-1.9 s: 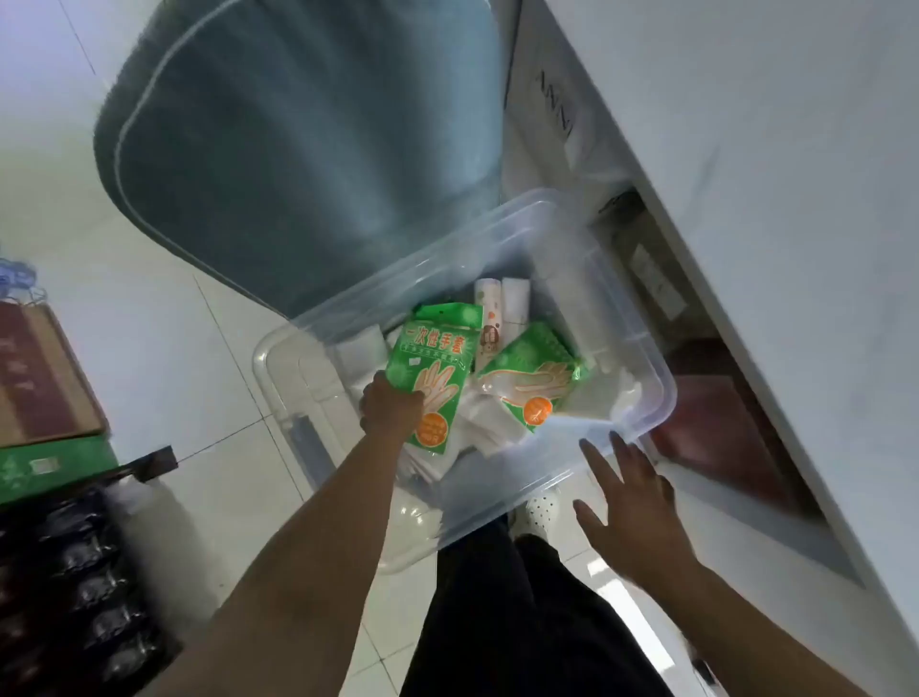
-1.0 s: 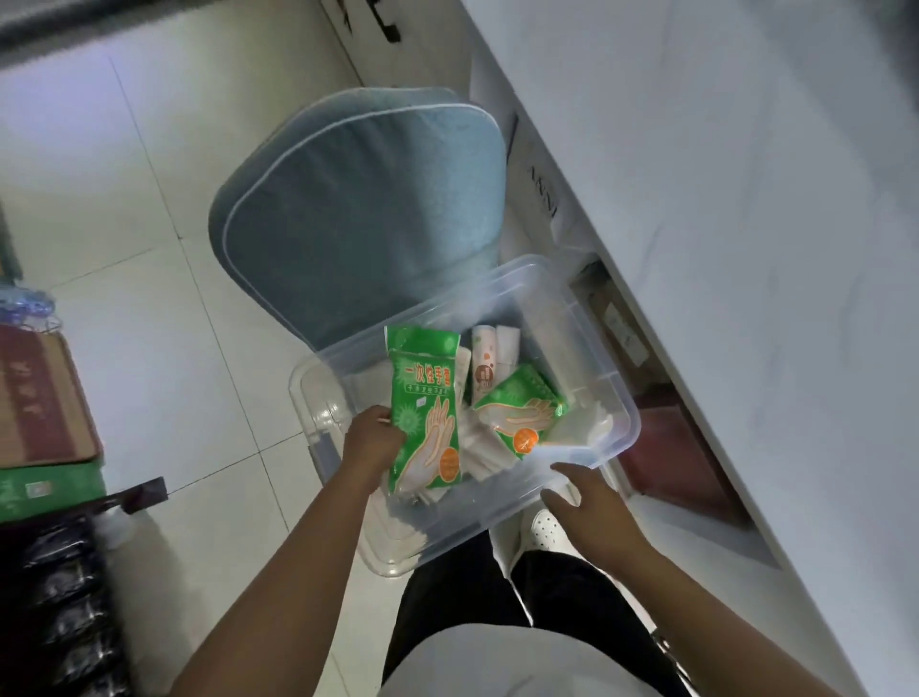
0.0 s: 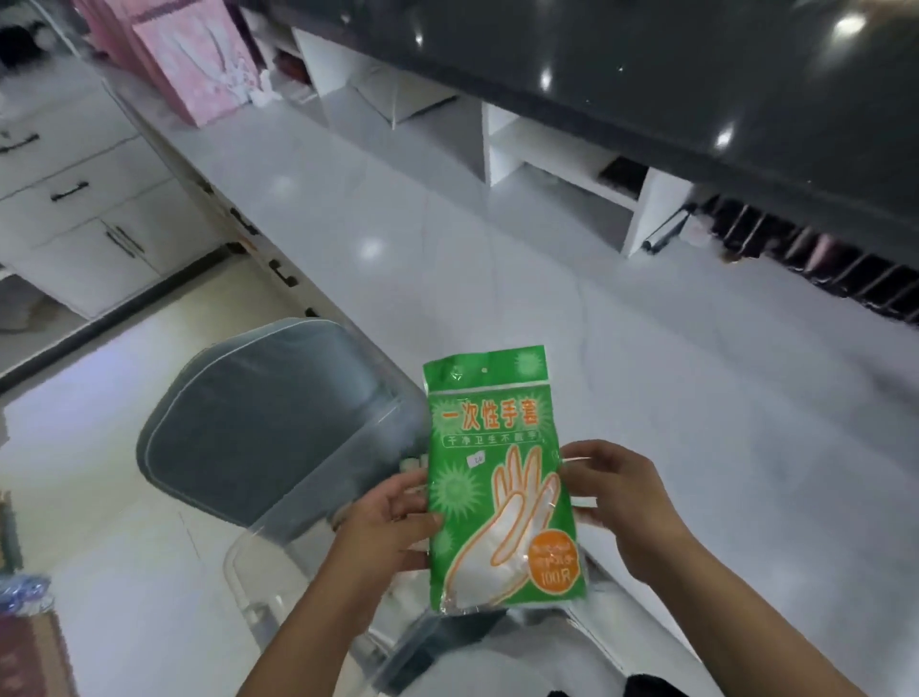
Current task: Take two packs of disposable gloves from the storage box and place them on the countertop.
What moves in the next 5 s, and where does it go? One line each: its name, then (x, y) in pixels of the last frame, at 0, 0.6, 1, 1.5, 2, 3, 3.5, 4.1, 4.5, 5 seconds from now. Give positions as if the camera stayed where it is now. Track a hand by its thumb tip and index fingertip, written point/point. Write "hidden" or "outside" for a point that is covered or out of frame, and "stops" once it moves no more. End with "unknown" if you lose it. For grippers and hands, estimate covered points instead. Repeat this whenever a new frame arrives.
green pack of disposable gloves with price sticker: (498, 481) (643, 440) (652, 437) (652, 437) (652, 437) (652, 437) (652, 437) hidden hidden hidden
green pack of disposable gloves: (443, 518) (443, 518) (443, 518) (443, 518) (442, 511) (437, 439) (618, 480) (655, 421) (659, 424) (670, 460)
left hand: (436, 525)/(435, 482) (605, 486)/(595, 440) (384, 596)/(377, 574) (418, 559)/(408, 562) (411, 526)/(413, 522) (312, 489)/(369, 439) (563, 486)/(571, 444) (610, 444)/(604, 398) (608, 442)/(608, 397) (613, 468)/(618, 444)
right hand: (559, 477)/(552, 465) (663, 472)/(676, 434) (481, 572)/(476, 526) (477, 611)/(469, 561) (467, 606)/(478, 567) (461, 465)/(461, 426) (657, 478)/(684, 429) (619, 428)/(638, 380) (621, 433)/(633, 387) (698, 464)/(703, 441)

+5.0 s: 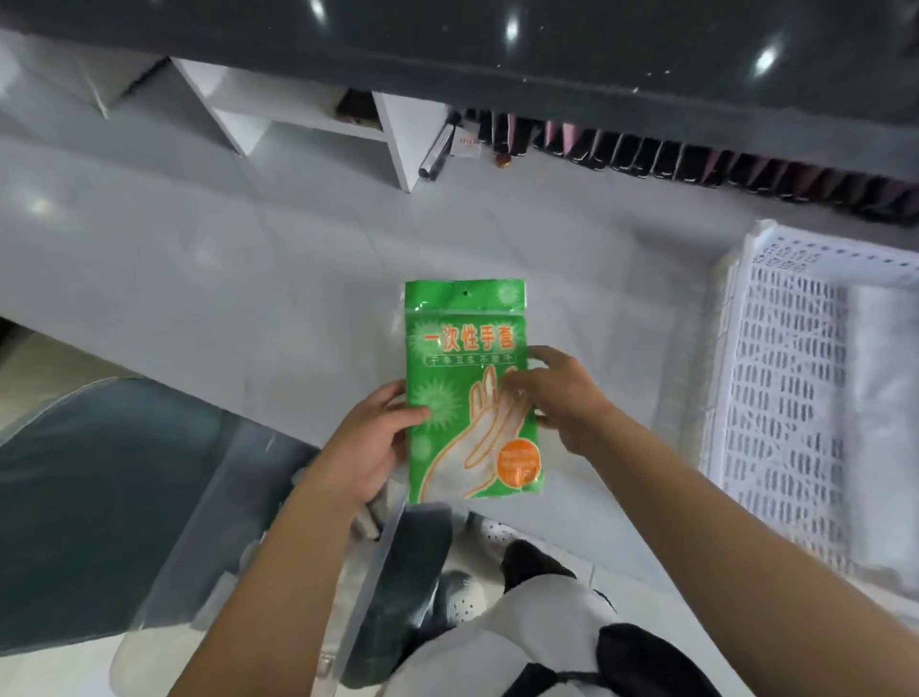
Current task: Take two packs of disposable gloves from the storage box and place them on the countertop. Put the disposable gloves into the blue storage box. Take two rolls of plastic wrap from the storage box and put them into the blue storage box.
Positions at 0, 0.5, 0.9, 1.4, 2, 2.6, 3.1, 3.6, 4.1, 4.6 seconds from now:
green pack of disposable gloves: (471, 391) (627, 614) outside outside outside outside outside outside stops
left hand: (431, 417)/(435, 390) (543, 632)/(557, 543) outside/(839, 645) outside outside outside outside outside outside outside
right hand: (502, 380)/(508, 354) (670, 675)/(660, 604) outside outside outside outside outside outside outside/(469, 691) outside/(295, 651)

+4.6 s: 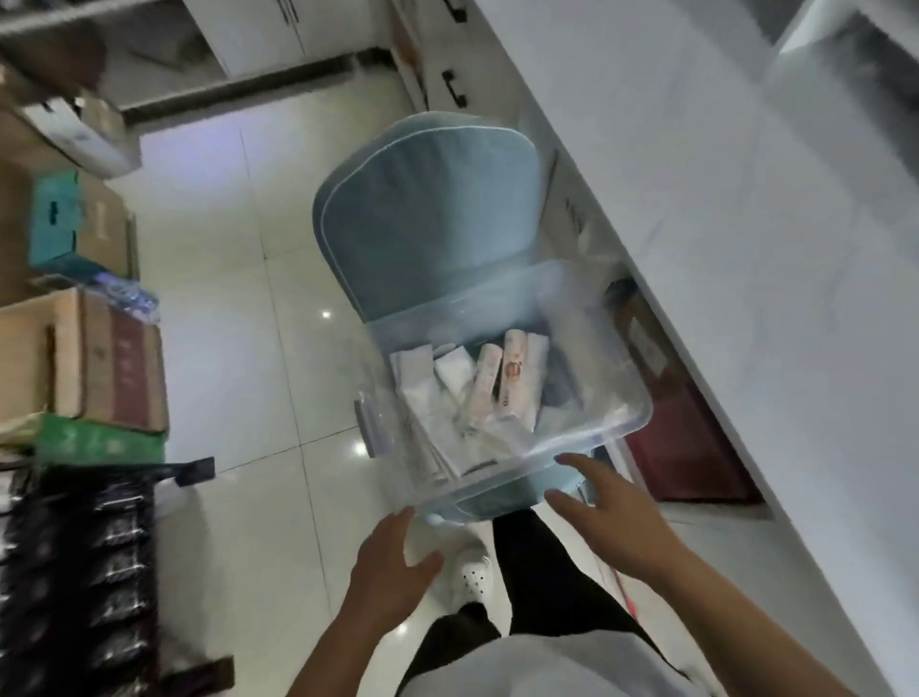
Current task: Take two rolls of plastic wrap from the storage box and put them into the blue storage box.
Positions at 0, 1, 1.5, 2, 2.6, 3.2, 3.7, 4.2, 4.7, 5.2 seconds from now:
roll of plastic wrap: (484, 384) (486, 371) (469, 398) (440, 421) (407, 403) (404, 333) (594, 494) outside outside outside
roll of plastic wrap: (513, 375) (513, 375) (513, 375) (512, 372) (513, 369) (553, 340) outside hidden hidden outside
left hand: (443, 549)/(412, 503) (494, 404)/(472, 385) (481, 409)/(469, 400) (467, 430)/(446, 416) (433, 410)/(413, 392) (420, 354)/(415, 320) (594, 575)/(611, 489) outside unknown
right hand: (549, 492)/(551, 453) (527, 441)/(532, 446) (522, 429)/(527, 432) (501, 363)/(520, 372) (496, 361)/(517, 361) (531, 346)/(552, 322) outside unknown

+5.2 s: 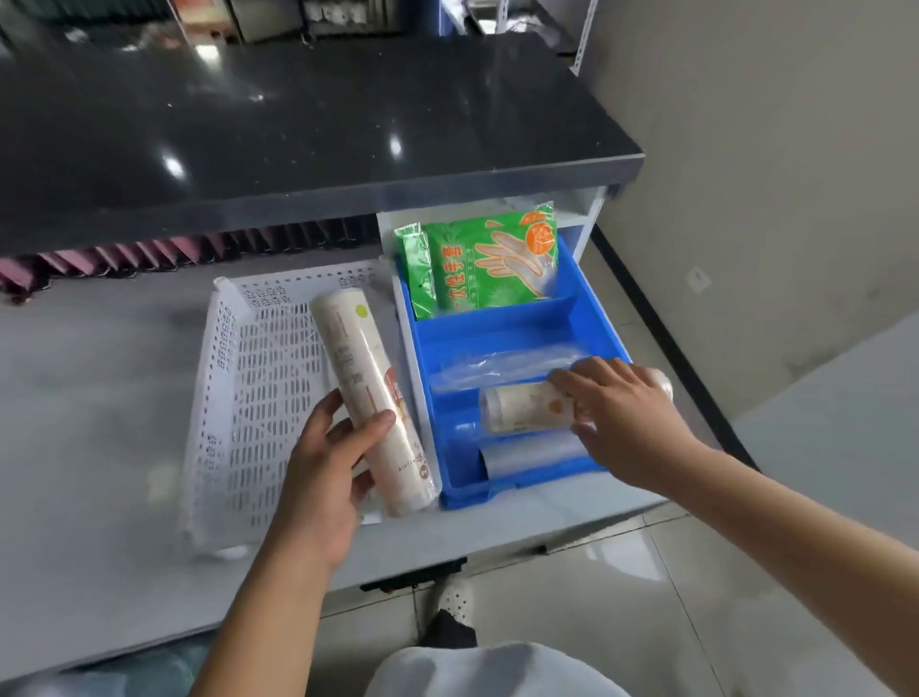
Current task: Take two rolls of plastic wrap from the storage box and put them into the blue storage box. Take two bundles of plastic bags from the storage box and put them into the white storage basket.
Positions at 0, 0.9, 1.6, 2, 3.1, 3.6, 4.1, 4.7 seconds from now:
roll of plastic wrap: (375, 401) (377, 386) (566, 414) (547, 410) (547, 410) (547, 410) hidden hidden
roll of plastic wrap: (567, 402) (547, 400) (600, 369) (600, 369) hidden hidden hidden hidden
left hand: (391, 420)/(372, 381) (412, 400)/(403, 357) (571, 426)/(579, 376) (563, 386)/(552, 345) (531, 386)/(479, 366) outside outside outside
right hand: (582, 434)/(557, 385) (569, 422)/(544, 380) (684, 383)/(670, 365) (674, 402)/(666, 374) (663, 408)/(622, 366) outside outside outside

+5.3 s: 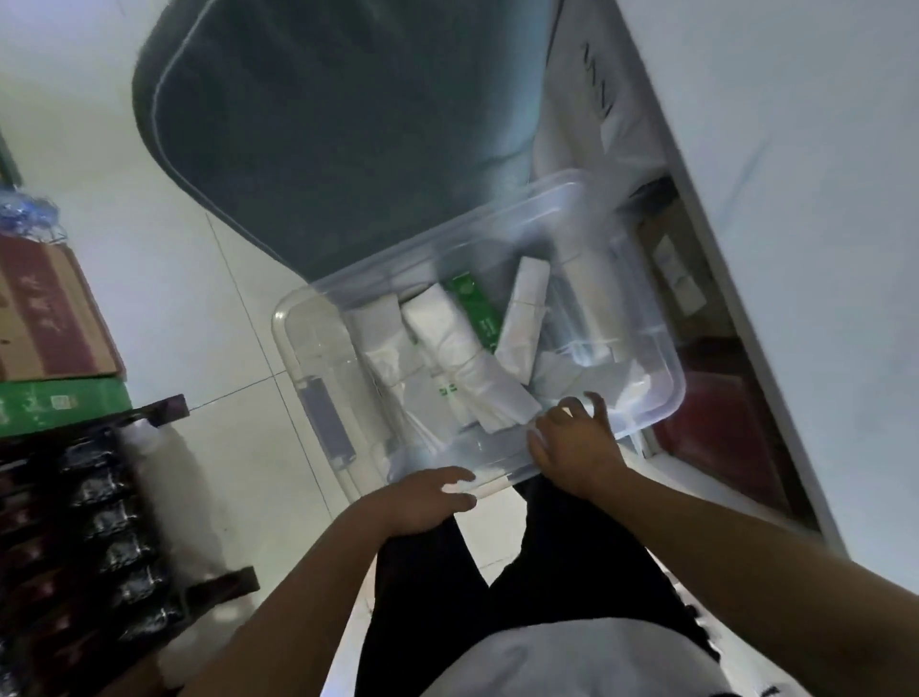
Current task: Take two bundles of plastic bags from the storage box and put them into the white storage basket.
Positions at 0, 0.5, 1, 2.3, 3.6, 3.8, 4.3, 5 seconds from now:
bundle of clear plastic bags: (523, 319) (523, 319) (531, 306) (397, 393) outside outside outside hidden
bundle of clear plastic bags: (589, 382) (589, 382) (589, 382) (539, 348) hidden hidden hidden hidden
left hand: (476, 497)/(476, 475) (508, 343)/(500, 317) (519, 317)/(517, 315) (383, 409)/(388, 395) (445, 583)/(350, 505) outside/(239, 472) outside unknown
right hand: (535, 436)/(547, 442) (534, 418)/(538, 400) (536, 423)/(538, 404) (558, 352)/(551, 340) (476, 544)/(460, 440) outside/(430, 633) outside outside

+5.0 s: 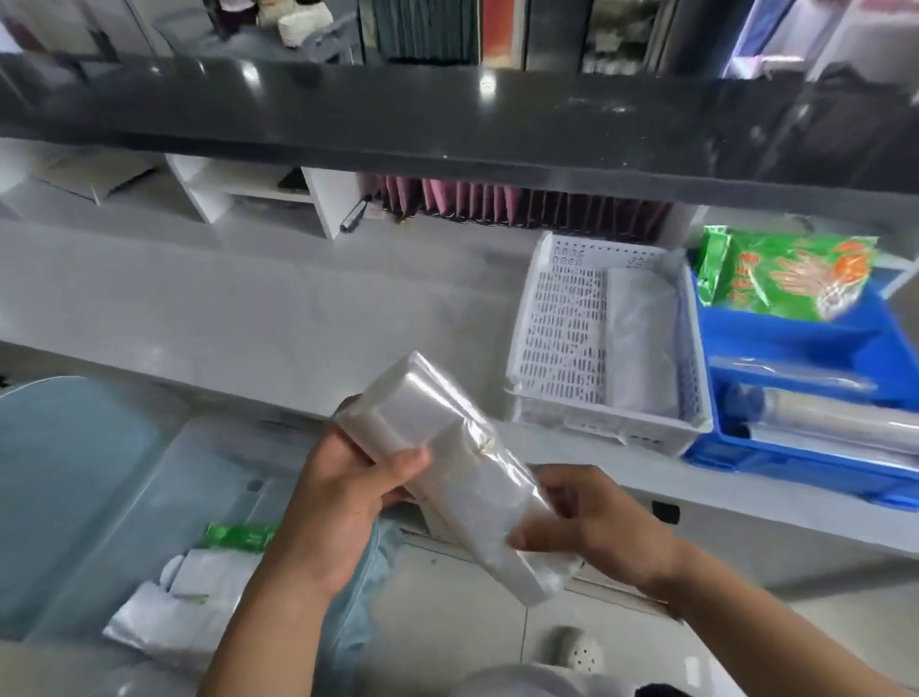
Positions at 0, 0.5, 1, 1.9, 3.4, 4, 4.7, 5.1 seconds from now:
bundle of clear plastic bags: (457, 477) (762, 341) (830, 328) (824, 340) (804, 352) hidden hidden hidden
bundle of clear plastic bags: hidden (760, 315) (834, 319) (823, 330) (800, 327) hidden hidden hidden
left hand: (424, 455)/(414, 398) (721, 356)/(745, 219) (692, 345)/(764, 309) (723, 333)/(735, 334) (522, 601)/(448, 571) outside (170, 616)/(161, 627) (204, 607)/(175, 641)
right hand: (509, 542)/(521, 529) (820, 372)/(841, 358) (882, 375)/(911, 364) (868, 352)/(825, 338) (590, 554)/(554, 505) (299, 623)/(290, 589) (259, 545)/(281, 533) (281, 538)/(295, 531)

